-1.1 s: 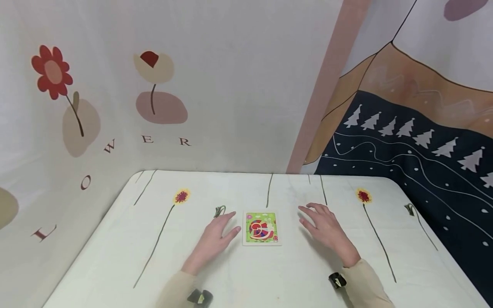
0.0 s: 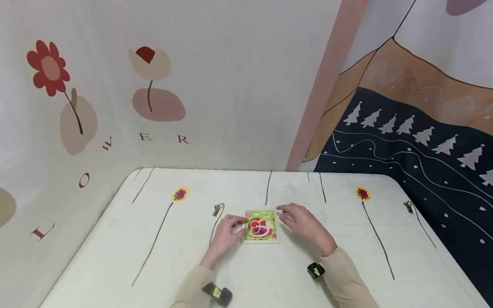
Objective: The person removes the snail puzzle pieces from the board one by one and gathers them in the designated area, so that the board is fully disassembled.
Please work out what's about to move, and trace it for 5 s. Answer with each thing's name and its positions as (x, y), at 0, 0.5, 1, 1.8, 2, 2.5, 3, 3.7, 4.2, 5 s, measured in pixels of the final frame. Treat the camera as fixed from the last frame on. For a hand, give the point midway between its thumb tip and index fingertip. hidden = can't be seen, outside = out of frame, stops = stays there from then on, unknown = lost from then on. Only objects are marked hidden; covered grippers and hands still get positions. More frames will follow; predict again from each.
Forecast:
green puzzle piece with pink flower: (250, 215) (250, 215) (250, 215) (250, 215) (249, 214) (250, 214) (250, 214) (251, 214) (259, 213) (272, 215)
right hand: (272, 214) (259, 218) (249, 216) (241, 214) (241, 215) (241, 215) (242, 214) (244, 210) (254, 210) (268, 211)

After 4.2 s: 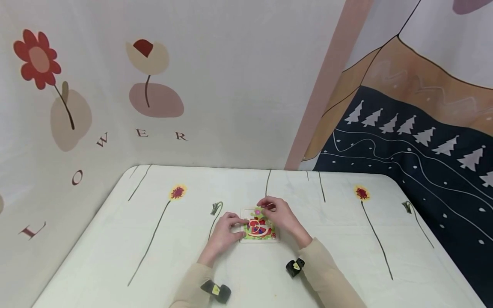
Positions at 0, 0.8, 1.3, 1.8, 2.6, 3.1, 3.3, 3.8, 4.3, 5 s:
green puzzle piece with pink flower: (258, 212) (272, 214) (283, 216) (295, 216) (304, 216) (305, 215) (305, 215) (305, 215) (306, 215) hidden
right hand: (253, 209) (267, 210) (279, 211) (292, 212) (299, 210) (300, 210) (301, 210) (301, 209) (300, 208) (288, 207)

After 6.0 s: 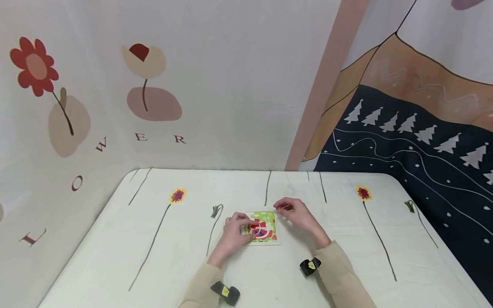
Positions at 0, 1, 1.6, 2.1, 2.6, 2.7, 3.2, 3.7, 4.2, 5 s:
right hand: (270, 209) (254, 211) (249, 215) (248, 217) (249, 217) (250, 216) (253, 211) (254, 211) (255, 211) (264, 209)

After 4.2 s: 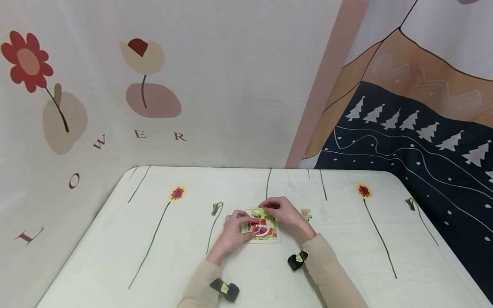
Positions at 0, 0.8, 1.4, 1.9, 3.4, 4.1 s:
green puzzle piece with red tab: (259, 213) (268, 212) (275, 210) (283, 209) (311, 212) (319, 213)
right hand: (255, 209) (265, 207) (273, 206) (281, 205) (308, 208) (316, 209)

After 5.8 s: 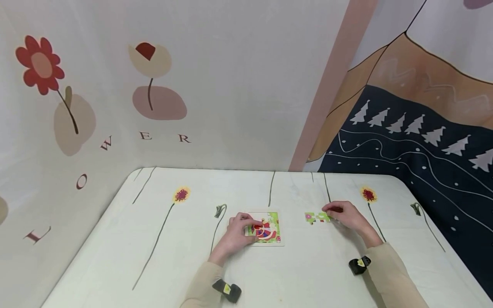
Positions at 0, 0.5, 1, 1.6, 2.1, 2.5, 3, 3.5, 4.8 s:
left hand: (253, 233) (253, 233) (253, 233) (257, 233) (261, 232) stops
right hand: (319, 212) (318, 212) (318, 211) (308, 210) (296, 210) (287, 210) (275, 209) (266, 212) (264, 217)

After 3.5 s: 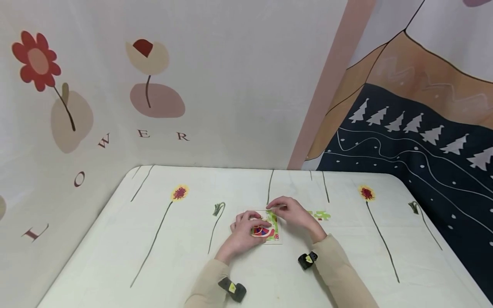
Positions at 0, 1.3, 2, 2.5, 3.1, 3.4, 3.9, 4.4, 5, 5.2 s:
green corner puzzle piece with white spots: (272, 216) (273, 217) (272, 215) (271, 214) (275, 214) (281, 212) (288, 211) (297, 211) (306, 212) (308, 212)
right hand: (264, 210) (263, 216) (264, 213) (265, 212) (269, 211) (275, 209) (284, 207) (293, 207) (301, 208) (304, 208)

